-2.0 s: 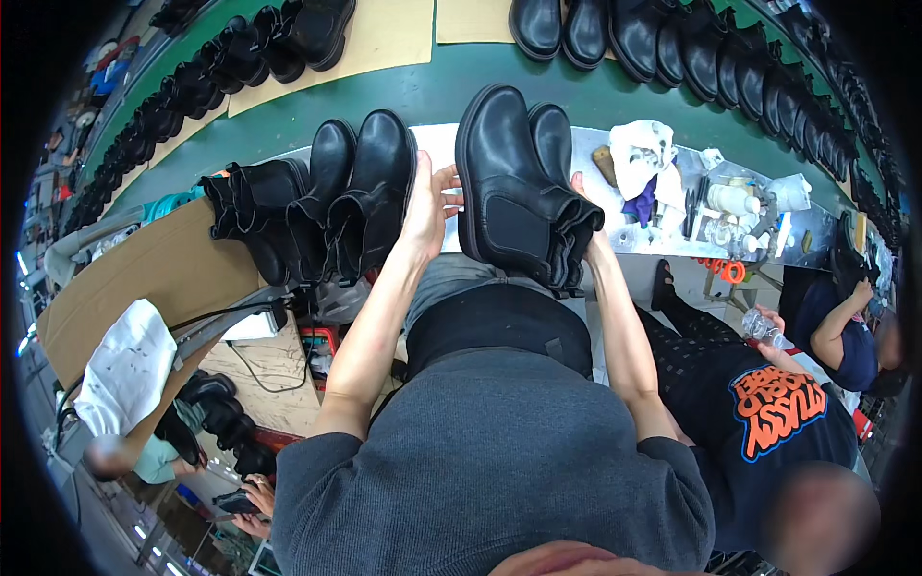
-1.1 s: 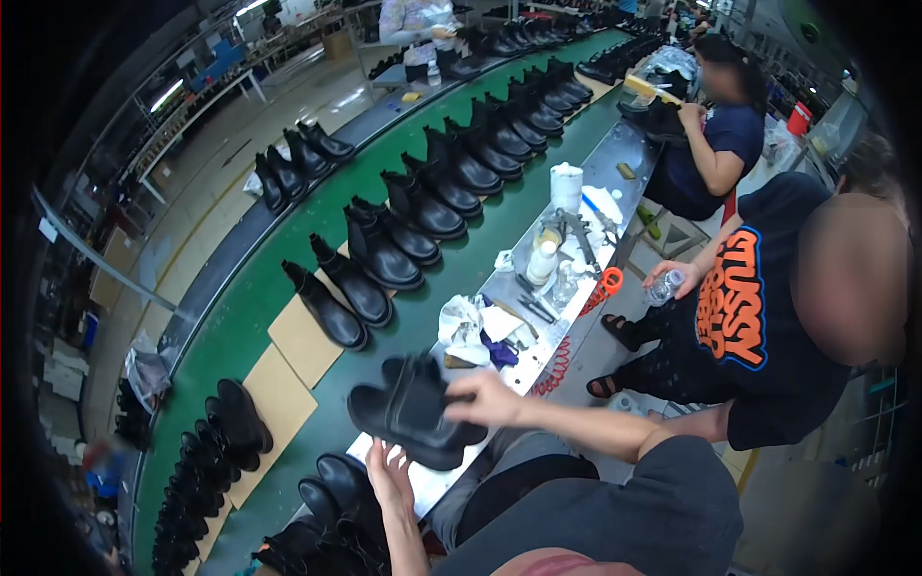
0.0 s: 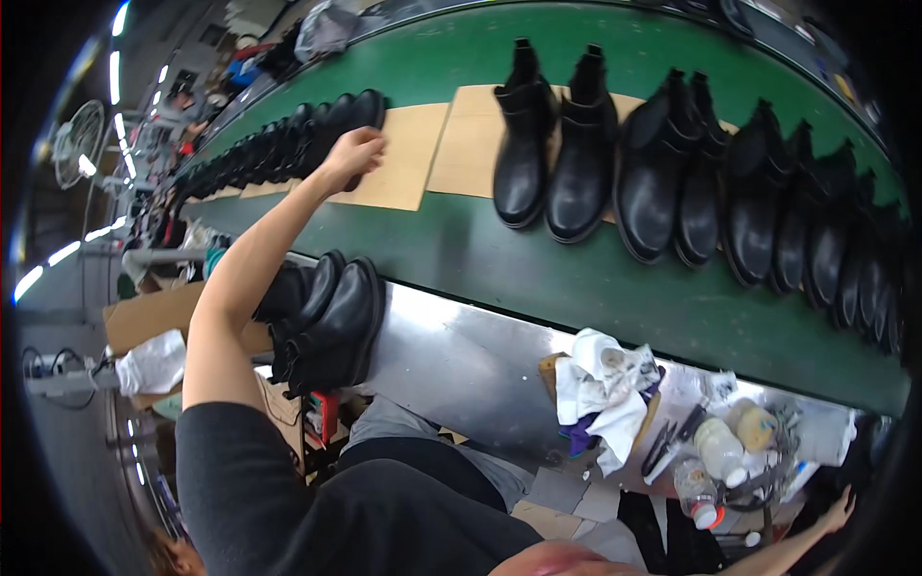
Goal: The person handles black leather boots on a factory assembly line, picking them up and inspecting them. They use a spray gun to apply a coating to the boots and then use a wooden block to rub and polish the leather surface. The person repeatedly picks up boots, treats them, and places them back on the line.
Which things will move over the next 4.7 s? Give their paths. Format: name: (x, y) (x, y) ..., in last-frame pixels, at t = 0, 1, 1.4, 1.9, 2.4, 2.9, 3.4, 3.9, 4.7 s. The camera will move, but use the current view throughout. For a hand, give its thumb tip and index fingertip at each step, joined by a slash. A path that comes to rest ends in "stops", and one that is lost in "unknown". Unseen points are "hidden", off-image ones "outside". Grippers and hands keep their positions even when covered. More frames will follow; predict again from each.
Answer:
black leather ankle boot: (523, 144) (523, 144) (529, 148) (400, 328) (428, 344) (467, 371) (429, 314) (417, 354) (406, 340)
black leather ankle boot: (582, 151) (582, 151) (584, 172) (454, 341) (483, 342) (527, 303) (444, 374) (499, 423) (464, 385)
left hand: (385, 140)/(387, 142) (339, 221)/(335, 172) (322, 215)/(314, 166) (317, 241)/(313, 196) (374, 320)/(413, 331) (310, 343)/(375, 344) (405, 334)/(447, 354) (411, 377)/(431, 362) (335, 357)/(382, 329)
right hand: (850, 485)/(853, 491) (575, 124)/(584, 61) (535, 121)/(548, 105) (420, 387)/(420, 377) (483, 349)/(511, 345) (547, 389)/(529, 372) (492, 430)/(505, 379) (520, 417)/(467, 408) (497, 401)/(482, 366)

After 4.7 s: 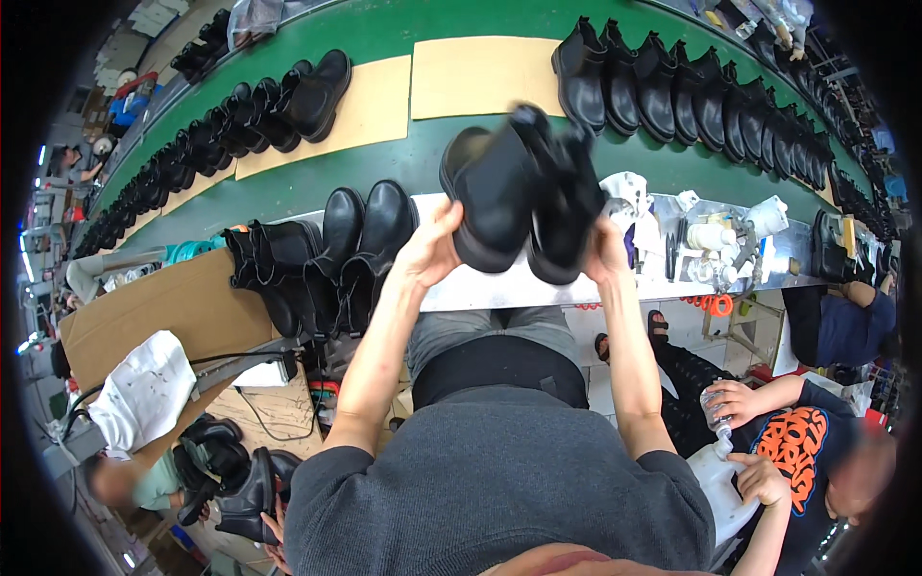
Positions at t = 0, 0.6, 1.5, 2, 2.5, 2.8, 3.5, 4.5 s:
black leather ankle boot: (493, 194) (464, 138) (479, 186) (435, 179) (461, 155) (484, 148) (577, 123) (541, 77)
black leather ankle boot: (565, 202) (544, 151) (565, 238) stops
spray gun with white cup: (756, 228) (756, 228) (756, 228) (756, 228) (756, 228) (756, 228) (763, 219) (788, 227)
left hand: (456, 204)/(476, 185) (433, 167)/(479, 166) (440, 197)/(459, 201) (422, 208)/(427, 196) (428, 187)/(439, 172) (453, 182)/(464, 173) (529, 148)/(537, 139) (522, 104)/(511, 89)
right hand: (593, 202)/(564, 192) (587, 158)/(554, 160) (511, 198)/(496, 201) (472, 231)/(484, 196) (495, 203)/(509, 168) (539, 148)/(544, 148) (757, 189)/(764, 197) (761, 258)/(764, 248)

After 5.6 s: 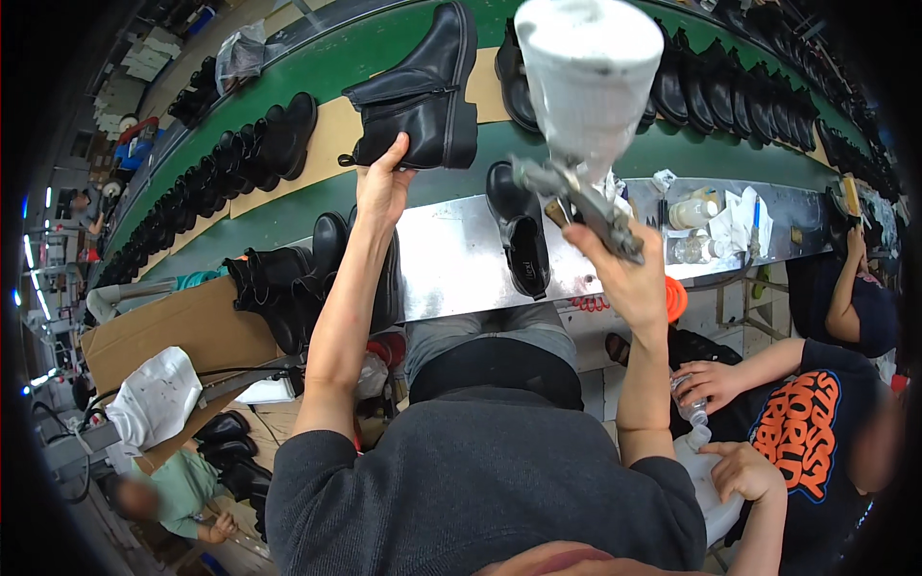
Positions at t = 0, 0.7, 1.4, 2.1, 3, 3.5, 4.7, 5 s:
black leather ankle boot: (421, 98) (410, 115) (418, 138) (377, 128) (385, 129) (383, 129) (421, 213) (421, 213)
black leather ankle boot: (519, 230) (519, 230) (519, 230) (519, 230) (519, 230) (519, 230) (520, 222) (476, 157)
spray gun with white cup: (581, 137) (533, 144) (539, 140) (539, 156) (510, 170) (502, 171) (658, 176) (653, 178)
left hand: (404, 137)/(395, 121) (395, 142)/(396, 135) (369, 158)/(399, 156) (363, 159)/(360, 146) (361, 158)/(361, 146) (361, 154)/(363, 146) (549, 281)/(504, 242) (467, 180)/(470, 177)
right hand: (568, 231)/(575, 200) (540, 238)/(550, 210) (517, 237)/(537, 200) (518, 267)/(529, 227) (509, 265)/(516, 226) (507, 268)/(514, 230) (623, 240)/(616, 224) (612, 255)/(608, 248)

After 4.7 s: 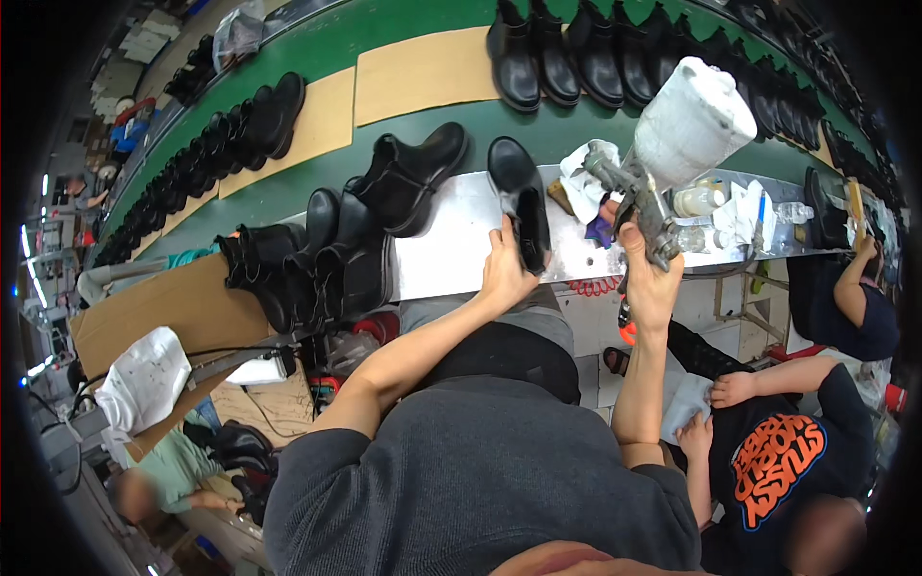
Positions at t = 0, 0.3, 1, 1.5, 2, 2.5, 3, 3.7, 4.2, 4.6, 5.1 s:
black leather ankle boot: (408, 177) (408, 177) (408, 177) (408, 177) (408, 177) (408, 177) (408, 177) (426, 207) (444, 248) (442, 246) (417, 253)
black leather ankle boot: (520, 199) (478, 130) (458, 95) (481, 99) (481, 110) (498, 110) (499, 185) (489, 192) (502, 204) (495, 224) (502, 226)
spray gun with white cup: (668, 158) (663, 160) (611, 155) (614, 142) (625, 125) (636, 124) (788, 193) (754, 192) stops
left hand: (547, 261)/(502, 219) (466, 153)/(469, 150) (447, 107)/(455, 103) (437, 75)/(466, 105) (417, 64)/(451, 115) (436, 58)/(465, 117) (485, 242)/(479, 222) (431, 262)/(419, 259) (485, 223)/(420, 181) (457, 222)/(410, 182) (418, 219)/(392, 191)
right hand: (628, 222)/(621, 205) (616, 237)/(611, 230) (585, 262)/(599, 226) (581, 238)/(600, 202) (587, 215)/(605, 185) (599, 222)/(619, 185) (759, 215)/(760, 221) (765, 200)/(772, 205) (491, 196)/(531, 139) (466, 215)/(507, 155) (481, 209)/(497, 166)

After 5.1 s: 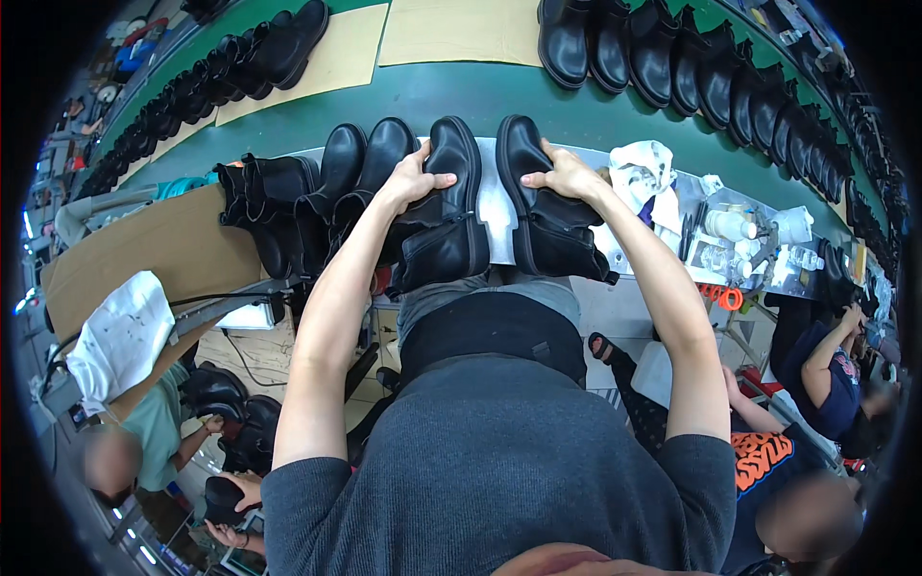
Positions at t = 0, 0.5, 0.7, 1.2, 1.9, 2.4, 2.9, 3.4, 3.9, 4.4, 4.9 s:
black leather ankle boot: (444, 213) (454, 216) (454, 216) (458, 218) (487, 212) (495, 108) (486, 95) (426, 179) (427, 185) (474, 192) (471, 180)
black leather ankle boot: (547, 206) (535, 207) (535, 210) (540, 211) (552, 193) (557, 108) (550, 88) (605, 176) (594, 169) (525, 194) (524, 187)
left hand: (453, 178)/(427, 142) (471, 157)/(432, 148) (479, 184)/(432, 149) (436, 170)/(434, 186) (457, 154)/(449, 154) (466, 112)/(493, 124) (452, 103)/(482, 125) (456, 168)/(500, 156) (459, 177)/(509, 158) (450, 188)/(441, 174) (492, 202)/(484, 196)
right hand: (525, 182)/(547, 140) (507, 159)/(540, 151) (510, 177)/(542, 149) (570, 176)/(561, 191) (558, 193)/(559, 180) (596, 115)/(556, 124) (585, 102)/(549, 117) (583, 179)/(549, 156) (590, 187)/(543, 163) (545, 205)/(566, 186) (543, 208)/(562, 190)

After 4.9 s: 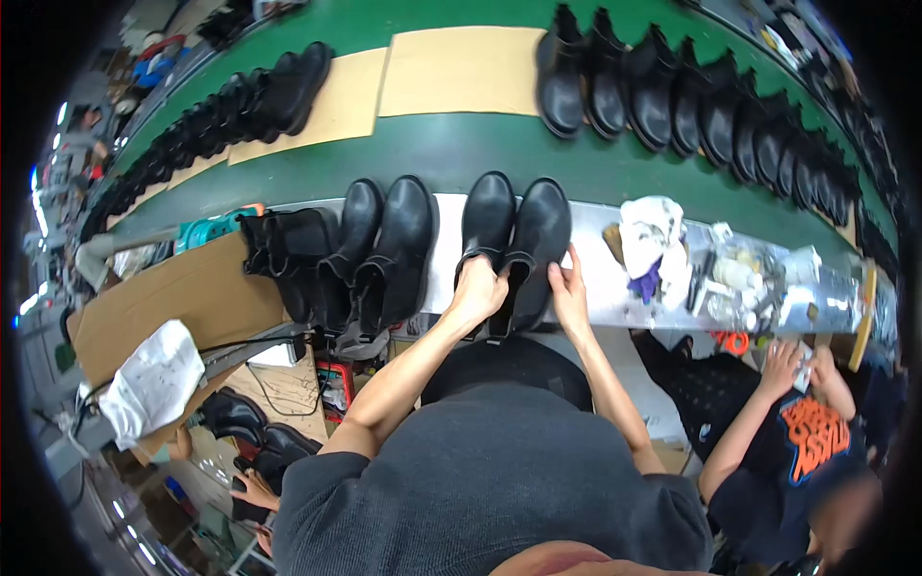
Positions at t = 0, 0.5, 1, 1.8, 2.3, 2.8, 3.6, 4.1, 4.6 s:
black leather ankle boot: (486, 238) (351, 72) (338, 74) (335, 90) stops
black leather ankle boot: (534, 252) (386, 65) (374, 60) (380, 97) stops
black leather ankle boot: (560, 75) (560, 75) (560, 66) (479, 264) (531, 254) (483, 210) (465, 265) (502, 245) (497, 140)
black leather ankle boot: (605, 79) (605, 79) (600, 81) (530, 257) (544, 195) (526, 241) (583, 261) (580, 241) (558, 141)
left hand: (504, 265)/(497, 257) (357, 60)/(341, 67) (331, 73)/(330, 61) (439, 258)/(464, 271) (432, 235)/(486, 247) (475, 231)/(511, 236) (489, 249)/(520, 247) (468, 260)/(479, 211) (452, 164)/(488, 171)
right hand: (553, 266)/(573, 246) (603, 215)/(610, 197) (558, 68)/(571, 55) (605, 229)/(599, 224) (585, 233)/(539, 247) (608, 227)/(568, 222) (609, 248)/(579, 248) (604, 221)/(601, 217) (597, 170)/(575, 180)

